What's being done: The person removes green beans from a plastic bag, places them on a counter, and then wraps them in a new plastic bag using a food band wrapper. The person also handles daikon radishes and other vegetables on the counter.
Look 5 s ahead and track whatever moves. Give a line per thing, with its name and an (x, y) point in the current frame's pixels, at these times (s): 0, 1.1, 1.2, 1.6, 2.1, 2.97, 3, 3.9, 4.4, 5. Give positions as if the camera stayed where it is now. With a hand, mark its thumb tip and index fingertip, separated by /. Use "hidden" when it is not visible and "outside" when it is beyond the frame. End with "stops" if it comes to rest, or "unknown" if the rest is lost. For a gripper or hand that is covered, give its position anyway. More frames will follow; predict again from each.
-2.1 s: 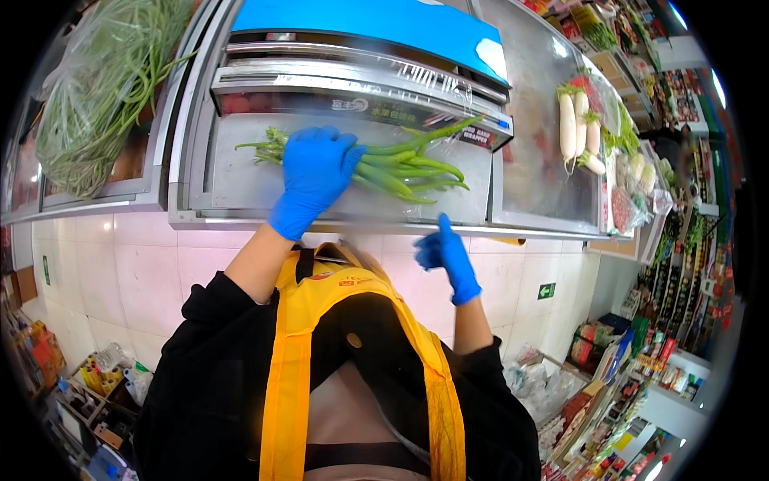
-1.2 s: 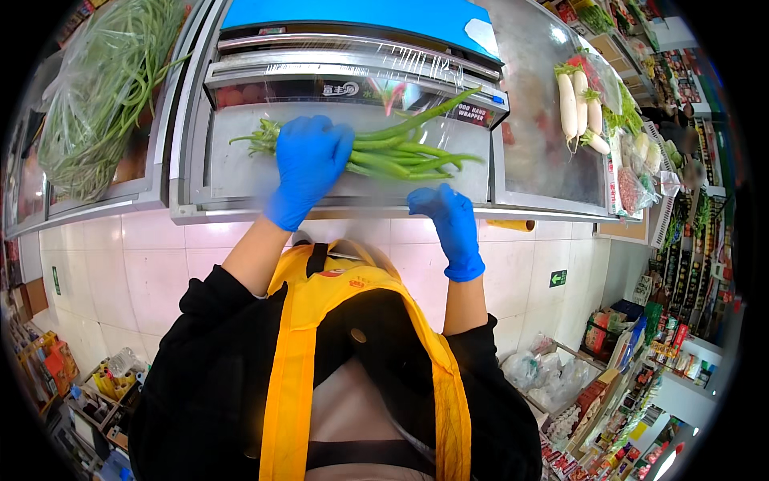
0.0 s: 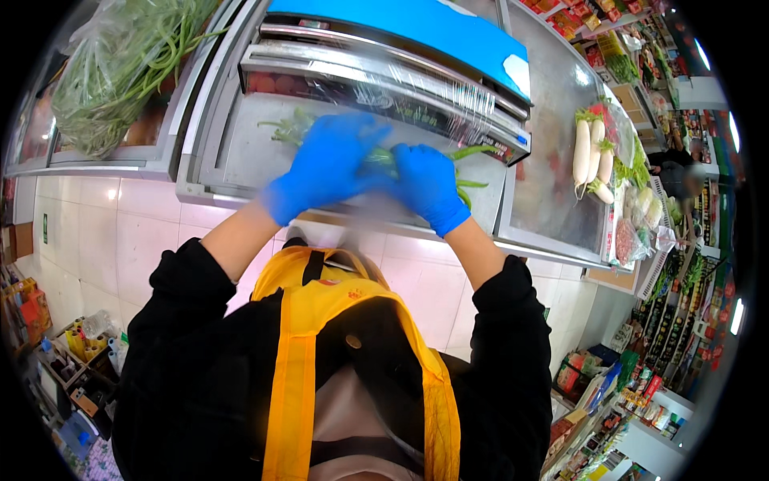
bundle of long green peppers: (379, 159) (388, 127) (388, 122) (389, 122) (392, 106) (387, 117) (404, 126) (601, 339) (607, 355) (636, 319)
clear cling film: (402, 132) (399, 107) (401, 103) (396, 102) (393, 94) hidden hidden hidden hidden hidden
left hand: (389, 150)/(375, 140) (377, 141)/(378, 110) (381, 136)/(382, 109) (370, 130)/(390, 101) (388, 100)/(398, 97) (407, 128)/(417, 121) (409, 130)/(421, 124) (617, 336)/(615, 331) (615, 351)/(609, 355) (638, 322)/(635, 320)
right hand: (375, 180)/(398, 160) (404, 148)/(401, 108) (404, 149)/(399, 113) (414, 138)/(402, 109) (422, 138)/(411, 105) (372, 100)/(366, 56) (403, 127)/(400, 80) (587, 343)/(601, 342) (597, 356)/(606, 356) (628, 327)/(635, 327)

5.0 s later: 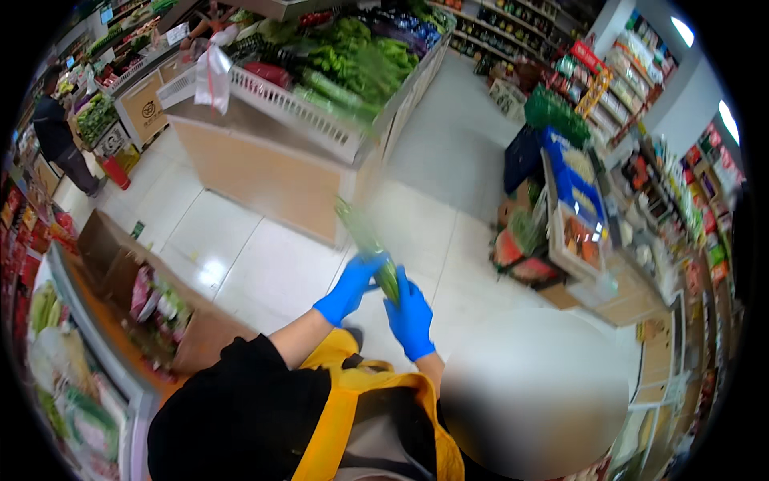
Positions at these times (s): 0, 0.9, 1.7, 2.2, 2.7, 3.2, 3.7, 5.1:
bundle of long green peppers: (375, 255) (373, 80) hidden hidden hidden hidden hidden hidden
bundle of long green peppers: hidden (354, 85) (345, 98) (344, 104) (348, 87) (355, 90) (358, 93) (344, 90)
left hand: (381, 256)/(383, 250) (342, 127)/(348, 120) (321, 107)/(327, 102) (330, 105)/(336, 98) (336, 90)/(343, 84) (371, 107)/(371, 96) (364, 100)/(360, 96) (350, 110)/(357, 111)
right hand: (390, 298)/(402, 265) (387, 91)/(382, 79) (372, 111)/(366, 108) (388, 97)/(382, 96) (366, 84)/(353, 94) (363, 97)/(357, 101) (363, 94)/(355, 102) (344, 84)/(336, 93)

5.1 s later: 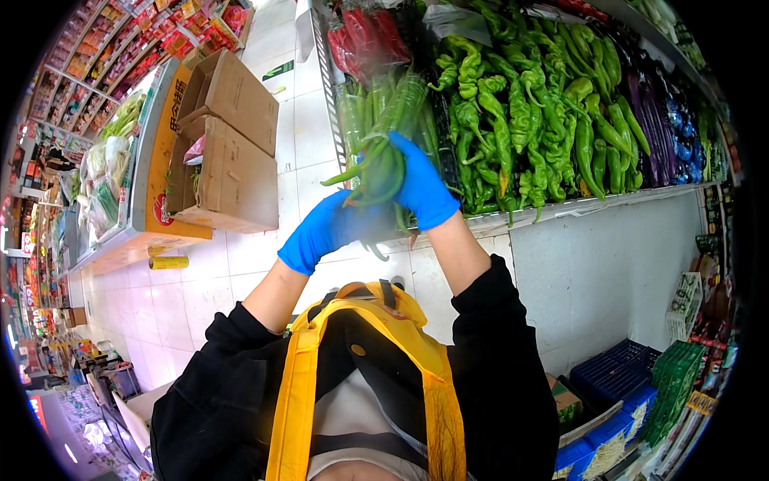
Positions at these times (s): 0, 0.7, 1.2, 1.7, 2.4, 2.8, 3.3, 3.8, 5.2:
bundle of long green peppers: (387, 144) (392, 154) (397, 149) (417, 152) (397, 150) (393, 160) (392, 168) (439, 185) (425, 124)
left hand: (355, 188)/(377, 191) (367, 204)/(371, 199) (201, 145)/(208, 145) (273, 127)/(281, 126) (388, 105)/(414, 115) (388, 116)/(412, 120) (376, 128)/(403, 132) (435, 113)/(444, 112) (402, 90)/(420, 90)
right hand: (398, 132)/(370, 140) (395, 141)/(379, 152) (411, 143)/(391, 149) (437, 147)/(411, 140) (412, 148)/(396, 147) (399, 185)/(403, 157) (393, 217)/(400, 179) (442, 192)/(436, 175) (456, 188)/(465, 143)

